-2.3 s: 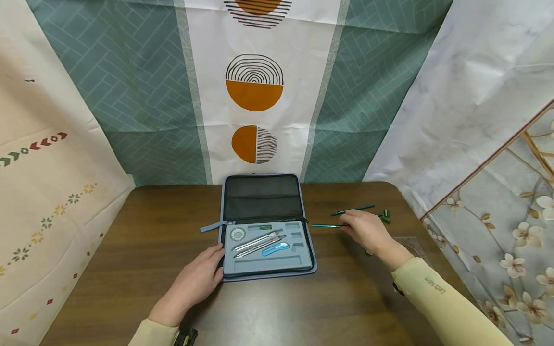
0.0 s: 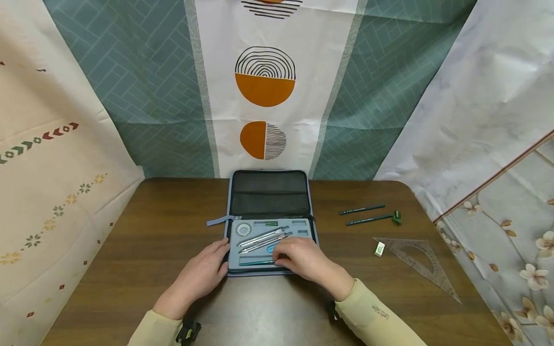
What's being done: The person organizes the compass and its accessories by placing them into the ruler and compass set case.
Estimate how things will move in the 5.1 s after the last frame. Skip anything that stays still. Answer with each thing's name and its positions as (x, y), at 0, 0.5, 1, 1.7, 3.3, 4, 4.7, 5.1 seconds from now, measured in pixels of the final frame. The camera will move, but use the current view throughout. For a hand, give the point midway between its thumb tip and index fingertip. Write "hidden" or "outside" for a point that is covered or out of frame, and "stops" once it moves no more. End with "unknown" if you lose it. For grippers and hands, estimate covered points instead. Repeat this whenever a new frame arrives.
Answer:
right hand: (274, 264) (273, 266) (274, 266) (278, 265) (360, 228) (373, 226) stops

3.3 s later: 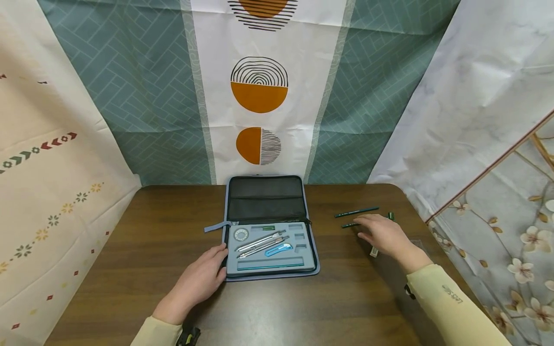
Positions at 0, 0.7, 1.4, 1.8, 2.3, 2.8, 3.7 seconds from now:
right hand: (355, 229) (367, 227) stops

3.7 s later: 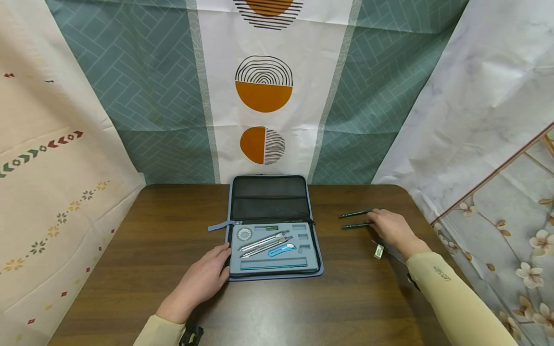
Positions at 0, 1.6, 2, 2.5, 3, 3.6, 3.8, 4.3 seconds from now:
dark green pencil: (364, 225) (321, 231) (309, 238) (289, 247) (271, 259) (270, 262) stops
right hand: (368, 226) (327, 235) (314, 239) (293, 248) (278, 258) (274, 264) stops

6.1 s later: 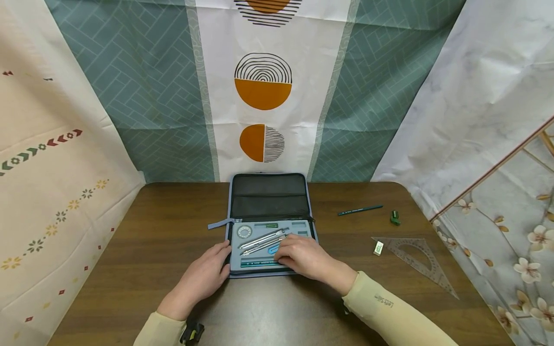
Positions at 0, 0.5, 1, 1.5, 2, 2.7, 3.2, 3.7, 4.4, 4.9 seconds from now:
dark green pencil: (361, 210) (361, 210) (361, 210) (361, 210) (358, 210) (357, 210) (359, 217) (358, 217) stops
right hand: (275, 262) (292, 244) (325, 225) (347, 218) (359, 213) (361, 213) (364, 217) (364, 219) (362, 219) (360, 221)

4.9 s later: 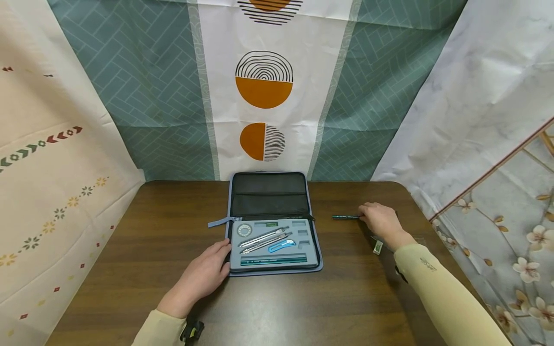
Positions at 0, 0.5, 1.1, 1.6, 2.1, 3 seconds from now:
dark green pencil: (355, 217) (340, 217) (314, 225) (295, 238) (280, 249) (271, 256)
right hand: (360, 220) (345, 219) (319, 228) (302, 239) (285, 249) (275, 258)

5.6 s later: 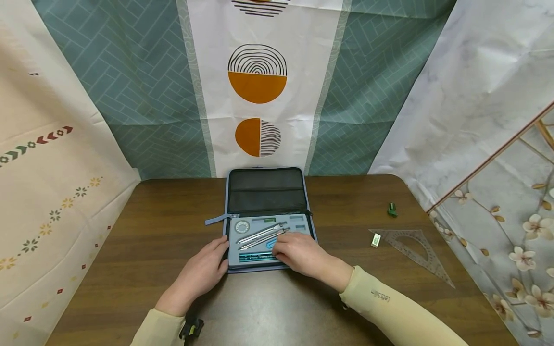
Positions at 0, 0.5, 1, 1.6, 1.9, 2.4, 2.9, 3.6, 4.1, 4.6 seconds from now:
small white and green eraser: (376, 239) (376, 239) (376, 239) (375, 240) (375, 240) (375, 241) (374, 241) (372, 239) (372, 240) (362, 236)
right hand: (273, 258) (285, 253) (315, 241) (349, 233) (362, 235) (370, 241) (370, 243) (368, 243) (368, 243) (358, 239)

